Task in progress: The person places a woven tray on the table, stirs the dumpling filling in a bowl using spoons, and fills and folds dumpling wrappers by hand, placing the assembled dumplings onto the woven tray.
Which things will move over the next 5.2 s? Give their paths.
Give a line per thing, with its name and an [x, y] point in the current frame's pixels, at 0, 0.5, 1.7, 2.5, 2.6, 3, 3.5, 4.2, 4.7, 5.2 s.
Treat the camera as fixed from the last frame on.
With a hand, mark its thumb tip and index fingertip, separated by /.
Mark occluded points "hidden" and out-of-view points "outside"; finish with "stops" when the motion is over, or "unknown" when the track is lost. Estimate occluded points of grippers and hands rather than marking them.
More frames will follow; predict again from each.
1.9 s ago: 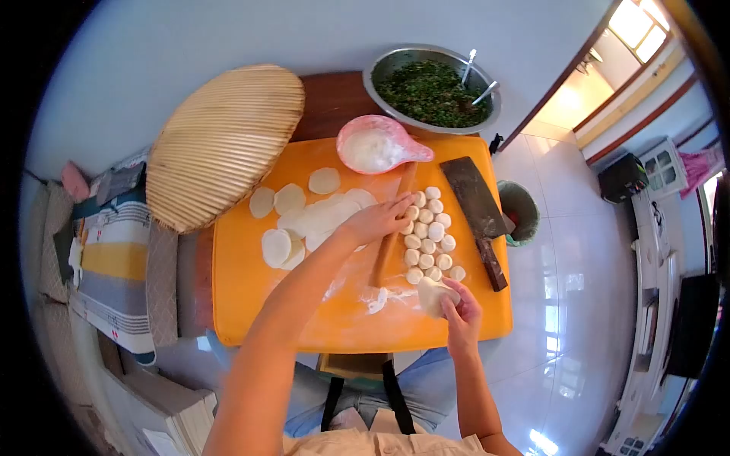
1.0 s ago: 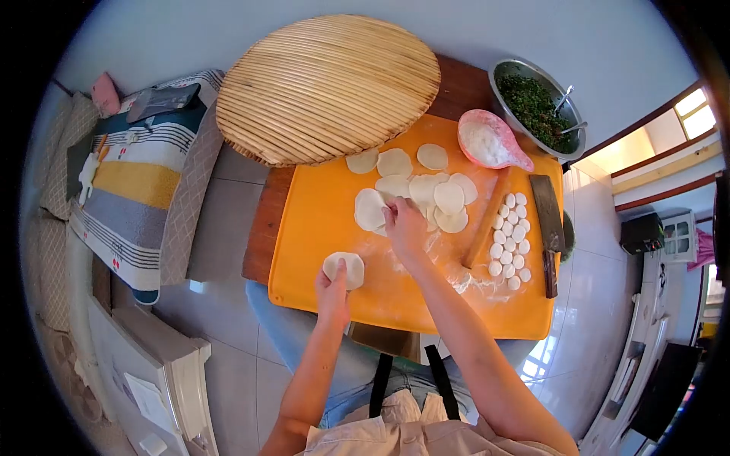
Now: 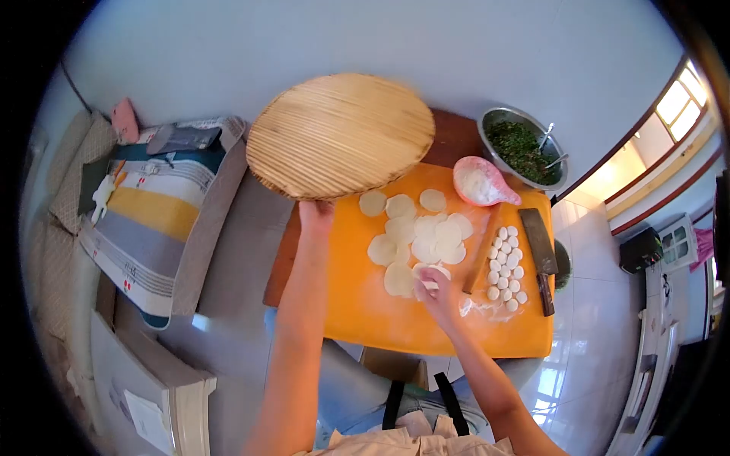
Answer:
round woven tray: [340, 135] [336, 124] [309, 192] [309, 247] stops
bunch of small dough rounds: [505, 267] [505, 267] [505, 267] [505, 267] [505, 267] [505, 267] [505, 267] [505, 267] [505, 267] [496, 220]
left hand: [307, 185]/[317, 180] [303, 161]/[311, 157] [291, 283]/[284, 276] [363, 340]/[372, 336] [401, 336]/[397, 328] [405, 231]/[389, 215] [407, 238]/[392, 222] [382, 233]/[367, 229] [486, 276]/[482, 257] [474, 290]/[470, 269]
right hand: [415, 284]/[421, 273] [371, 145]/[373, 150] [392, 198]/[386, 198] [406, 319]/[399, 314] [447, 290]/[446, 283] [437, 226]/[442, 206] [439, 251]/[444, 226] [555, 174]/[553, 181] [519, 286]/[536, 271] [493, 236]/[509, 211]

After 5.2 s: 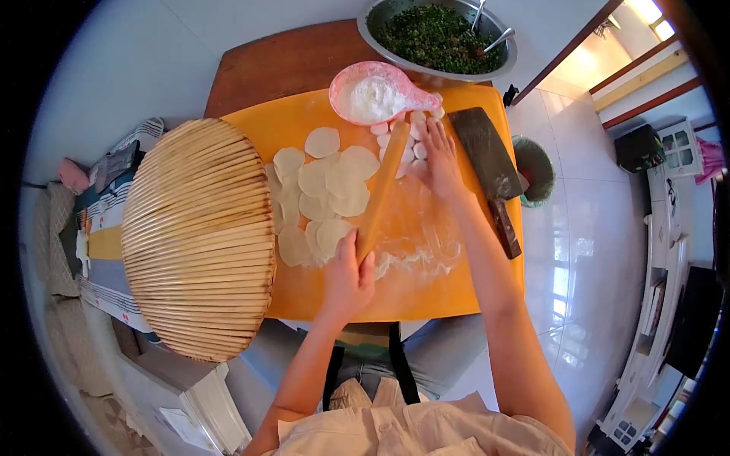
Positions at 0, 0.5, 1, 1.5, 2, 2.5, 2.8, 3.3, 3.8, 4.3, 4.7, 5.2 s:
pink flour scoop: [373, 93] [373, 93] [373, 93] [373, 93] [373, 93] [373, 93] [373, 93] [379, 94] [357, 103] [351, 101] stops
dark cleaver: [489, 168] [489, 168] [489, 168] [486, 166] [360, 193] [255, 113] [255, 112] [263, 111] stops
wooden rolling pin: [382, 192] [350, 224] [374, 240] [356, 230] [358, 278] [325, 268] [321, 267] [319, 250] [339, 252] [341, 224] [320, 206] [333, 247]
left hand: [369, 256]/[356, 228] [339, 294]/[326, 270] [348, 299]/[337, 277] [338, 291]/[324, 271] [331, 329]/[316, 315] [313, 324]/[297, 310] [313, 319]/[299, 305] [316, 310]/[300, 293] [330, 311]/[316, 293] [318, 281]/[307, 260] [307, 254]/[293, 231] [328, 299]/[312, 282]
right hand: [406, 163]/[424, 123] [365, 269]/[398, 223] [385, 277]/[403, 240] [487, 223]/[505, 216] [405, 269]/[420, 251] [288, 139]/[291, 120] [288, 128]/[288, 113] [436, 97]/[429, 102] [372, 148]/[375, 144] [527, 285]/[526, 287] [471, 153]/[472, 147] [419, 114]/[416, 120]

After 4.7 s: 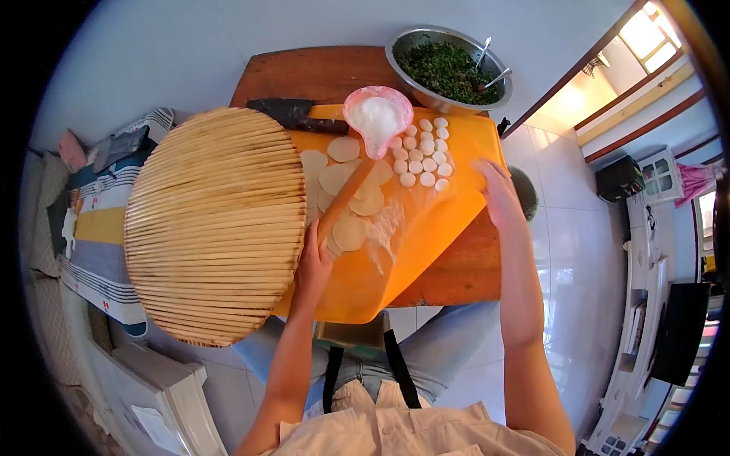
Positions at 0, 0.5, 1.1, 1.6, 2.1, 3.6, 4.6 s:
steel bowl of green filling: [448, 70] [448, 70] [448, 70] [448, 70] [463, 69] [464, 270] [464, 270]
wooden rolling pin: [343, 199] [352, 237] [414, 171] [409, 159] stops
orange pastry mat: [382, 214] [380, 212] [395, 203] [370, 227] stops
small metal spoon: [496, 79] [496, 79] [496, 79] [496, 79] [496, 79] [518, 304] [507, 313]
round dumpling wrapper: hidden hidden hidden hidden hidden [327, 230] [365, 286]
left hand: [325, 243]/[316, 219] [342, 286]/[329, 268] [394, 214]/[387, 191] [417, 178]/[403, 156] [437, 82]/[432, 76] [342, 228]/[333, 226] [350, 273]/[368, 264]
right hand: [477, 161]/[476, 159] [432, 133]/[428, 138] [473, 172]/[466, 174] [489, 99]/[479, 106] [496, 107]/[498, 110] [538, 316]/[549, 308] [519, 314]/[511, 316]

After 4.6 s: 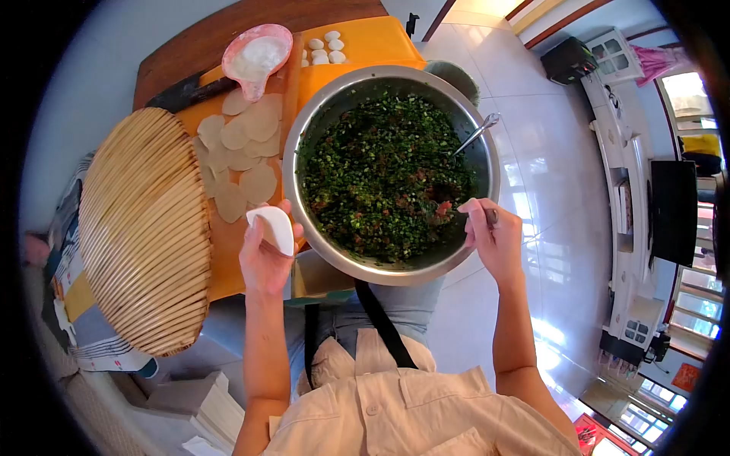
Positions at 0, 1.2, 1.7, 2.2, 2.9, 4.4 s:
large metal spoon: [476, 135] [476, 135] [470, 139] [442, 191] [415, 217] [426, 210]
small metal spoon: [462, 210] [412, 226] [398, 229] [382, 215] [375, 212] [376, 215]
round dumpling wrapper: [273, 228] [381, 270] [371, 272] [351, 266] [338, 256] [337, 259]
left hand: [250, 220]/[268, 203] [408, 255]/[410, 256] [392, 256]/[398, 264] [365, 252]/[374, 265] [354, 235]/[360, 255] [355, 242]/[361, 262]
right hand: [470, 206]/[463, 211] [419, 259]/[418, 237] [480, 123]/[481, 123] [481, 225]/[468, 215] [459, 254]/[449, 235] [459, 257]/[451, 231]

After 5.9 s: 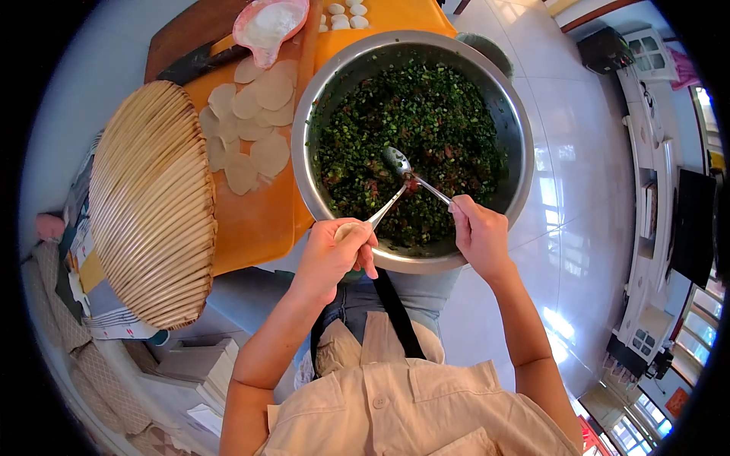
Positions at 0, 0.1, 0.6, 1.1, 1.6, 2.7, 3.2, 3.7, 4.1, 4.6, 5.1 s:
large metal spoon: [423, 184] [424, 183] [434, 183] [440, 189] [430, 187] [437, 185] [431, 209] [445, 209] [474, 218] [471, 207] [437, 222]
small metal spoon: [387, 206] [387, 207] [385, 210] [379, 204] [379, 205] [370, 205] [379, 219] [387, 231] [401, 228] [400, 220] [371, 203]
round dumpling wrapper: [346, 233] [346, 234] [346, 235] [339, 233] [340, 234] [327, 240] [340, 242] [344, 253] [342, 251] [339, 250] [336, 248]
left hand: [369, 224]/[370, 246] [370, 224]/[372, 246] [370, 227]/[372, 247] [363, 225]/[366, 246] [363, 224]/[369, 245] [351, 234]/[355, 254] [366, 238]/[366, 260] [369, 251]/[365, 273] [386, 267]/[376, 275] [379, 260]/[372, 267] [355, 231]/[345, 242]
right hand: [456, 206]/[456, 208] [459, 206]/[457, 207] [465, 211]/[467, 212] [468, 220]/[471, 224] [465, 218]/[467, 219] [467, 214]/[467, 217] [478, 239]/[477, 245] [481, 244]/[485, 248] [498, 255]/[499, 261] [497, 244]/[492, 251] [463, 244]/[463, 254]

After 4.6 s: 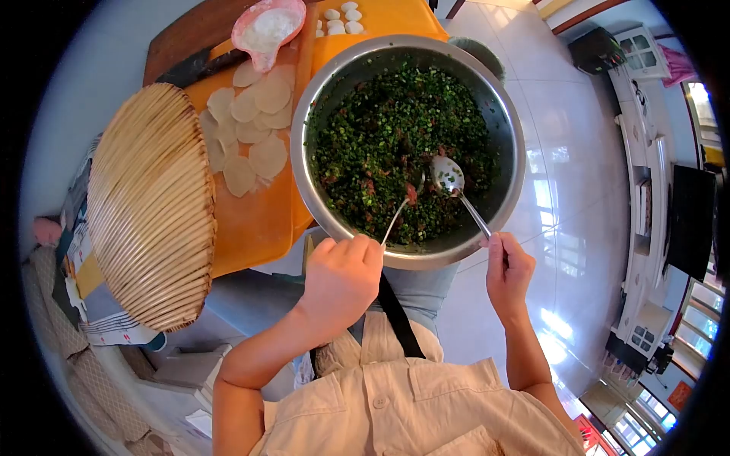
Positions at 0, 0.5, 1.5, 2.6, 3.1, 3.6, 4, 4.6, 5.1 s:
large metal spoon: [465, 203] [433, 218] [441, 198] [443, 222] [441, 228] [456, 232] [491, 166] [454, 98] [442, 112]
small metal spoon: [397, 215] [368, 200] [393, 217] [391, 203] [335, 179] [339, 174] [357, 136] [334, 88] [328, 88]
round dumpling wrapper: [338, 245] [335, 244] hidden [357, 241] [294, 225] [304, 242] [328, 192] [296, 124] [293, 128]
left hand: [377, 255]/[370, 261] [353, 226]/[344, 238] [365, 261]/[368, 257] [374, 230]/[364, 237] [311, 207]/[318, 229] [315, 205]/[331, 225] [340, 143]/[354, 167] [304, 82]/[313, 95] [300, 87]/[311, 101]
right hand: [491, 238]/[487, 245] [459, 239]/[459, 249] [472, 215]/[477, 229] [470, 244]/[472, 257] [462, 247]/[468, 262] [486, 242]/[489, 253] [512, 170]/[512, 170] [473, 109]/[479, 120] [451, 121]/[458, 131]

